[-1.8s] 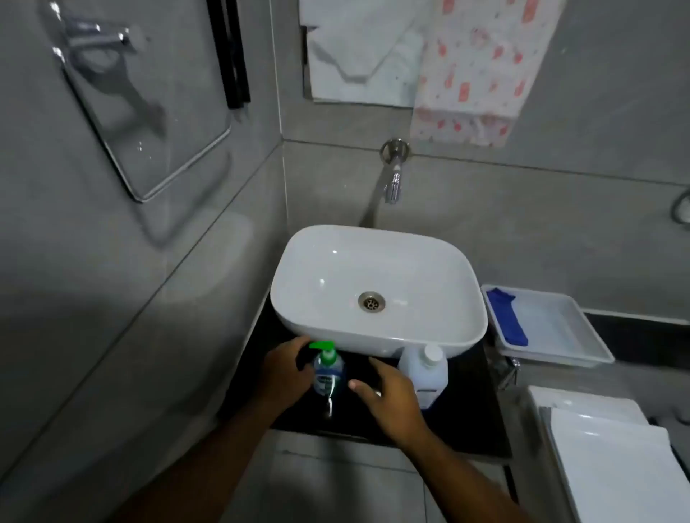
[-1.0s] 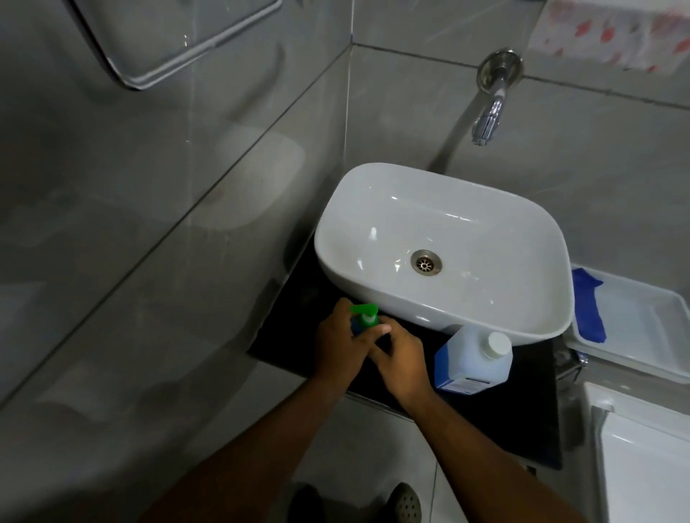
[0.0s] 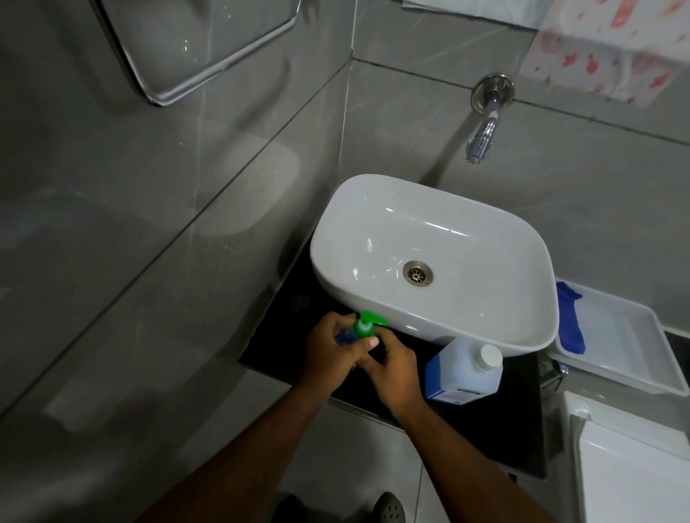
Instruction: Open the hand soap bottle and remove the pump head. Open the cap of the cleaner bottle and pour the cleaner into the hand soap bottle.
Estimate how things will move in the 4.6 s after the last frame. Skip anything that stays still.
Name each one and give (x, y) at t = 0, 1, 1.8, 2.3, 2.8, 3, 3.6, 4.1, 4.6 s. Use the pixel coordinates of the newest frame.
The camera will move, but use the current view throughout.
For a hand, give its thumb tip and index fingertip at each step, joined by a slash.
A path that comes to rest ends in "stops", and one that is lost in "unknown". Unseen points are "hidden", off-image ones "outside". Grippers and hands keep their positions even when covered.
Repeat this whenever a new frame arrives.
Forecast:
small clear blue hand soap bottle: (358, 345) (362, 342) (362, 346) (372, 350) stops
green pump head with dip tube: (368, 322) (350, 292) (319, 263) (292, 301) (296, 312) (293, 318) stops
large translucent cleaner bottle: (464, 373) (464, 373) (464, 373) (464, 373) (464, 373) (464, 373) (477, 375) stops
left hand: (374, 342)/(360, 325) (368, 304)/(358, 286) (333, 267)/(328, 266) (308, 307)/(302, 309) (313, 315)/(296, 323) (316, 357)/(305, 363) (484, 370)/(496, 331) (523, 401)/(496, 335) (500, 381)/(493, 334)
right hand: (354, 352)/(360, 328) (350, 353)/(362, 331) (354, 358)/(365, 336) (365, 361)/(378, 337) (367, 378)/(395, 349) (399, 409)/(418, 390) (459, 393)/(482, 349) (464, 399)/(488, 357) (463, 394)/(488, 353)

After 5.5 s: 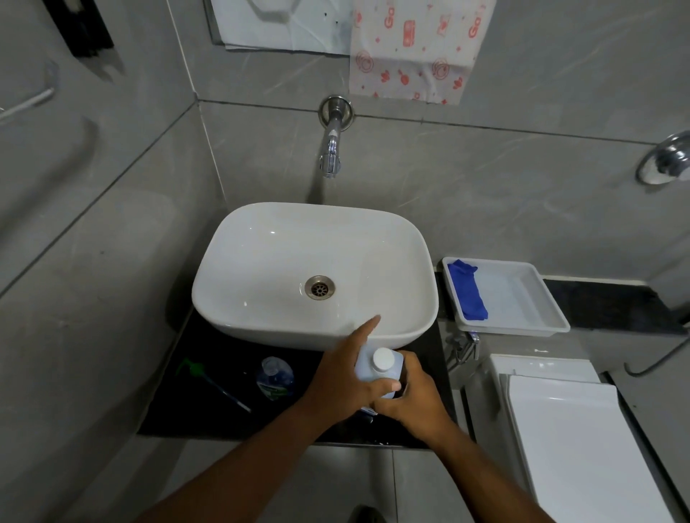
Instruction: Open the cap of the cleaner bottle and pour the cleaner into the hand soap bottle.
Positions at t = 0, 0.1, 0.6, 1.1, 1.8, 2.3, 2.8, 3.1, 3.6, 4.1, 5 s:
small clear blue hand soap bottle: (274, 378) (274, 378) (274, 378) (274, 378) (274, 378) (281, 376) (302, 362) (303, 364) (302, 380) (301, 392) (301, 390)
large translucent cleaner bottle: (379, 375) (381, 376) (416, 387) (427, 389) (378, 392) (369, 365) (362, 352) (362, 355) (356, 373) (353, 392) (353, 387)
small white screw cap: (383, 359) (385, 360) (346, 371) (349, 363) (320, 378) (320, 378) (320, 378) (320, 378) hidden hidden hidden
left hand: (398, 386)/(383, 325) (389, 379)/(385, 338) (355, 379)/(343, 369) (356, 371)/(342, 364) (264, 415)/(232, 390) (294, 395)/(278, 363) (314, 375)/(301, 335) (315, 380)/(302, 343) (315, 401)/(301, 366) (313, 413)/(301, 380) (311, 410)/(300, 379)
right hand: (365, 398)/(386, 353) (364, 399)/(387, 354) (405, 412)/(428, 370) (415, 415)/(439, 374) (365, 421)/(390, 374) (351, 389)/(385, 332) (354, 395)/(349, 313) (354, 398)/(355, 317) (351, 410)/(351, 333) (348, 425)/(345, 352) (347, 411)/(335, 339)

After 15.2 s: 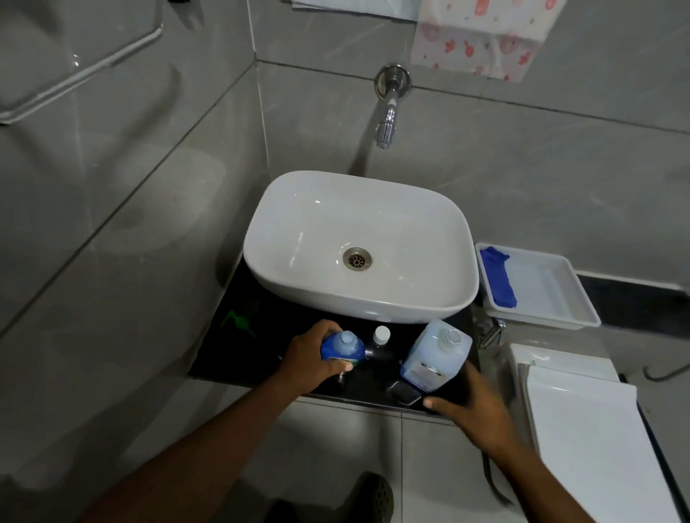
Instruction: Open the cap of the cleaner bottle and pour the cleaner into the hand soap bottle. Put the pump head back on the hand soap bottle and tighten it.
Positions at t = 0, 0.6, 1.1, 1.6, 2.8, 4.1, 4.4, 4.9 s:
green pump head with dip tube: (239, 321) (239, 321) (243, 315) (325, 270) (350, 332) stops
left hand: (352, 369)/(342, 337) (312, 364)/(303, 333) (259, 320)/(233, 324) (336, 286)/(324, 270) (347, 350)/(351, 324) (352, 350)/(343, 326) (360, 349)/(347, 329) (360, 348)/(348, 316)
right hand: (426, 406)/(441, 363) (336, 363)/(341, 335) (338, 364)/(342, 335) (337, 365)/(339, 334) (338, 363)/(338, 338) (339, 361)/(336, 340) (342, 361)/(335, 337) (343, 362)/(347, 353)

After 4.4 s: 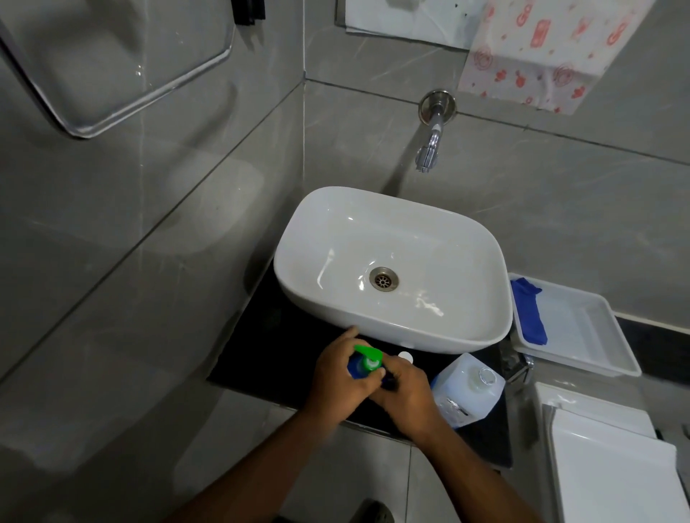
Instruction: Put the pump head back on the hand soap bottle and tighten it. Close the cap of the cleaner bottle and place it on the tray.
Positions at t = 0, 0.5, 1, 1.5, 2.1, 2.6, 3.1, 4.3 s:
small clear blue hand soap bottle: (369, 371) (369, 372) (368, 377) (367, 375) (362, 373) (357, 373) (254, 344) (248, 342)
green pump head with dip tube: (370, 358) (376, 359) (375, 362) (374, 361) (372, 361) (365, 361) (253, 323) (235, 326)
left hand: (384, 376)/(371, 352) (384, 374)/(374, 340) (373, 373)/(374, 342) (362, 368)/(366, 347) (361, 372)/(367, 350) (327, 384)/(342, 356) (239, 367)/(251, 345) (415, 366)/(397, 355)
right hand: (363, 386)/(359, 360) (365, 387)/(369, 378) (360, 387)/(359, 365) (356, 387)/(359, 367) (372, 374)/(356, 350) (357, 391)/(358, 355) (256, 354)/(257, 337) (469, 415)/(514, 392)

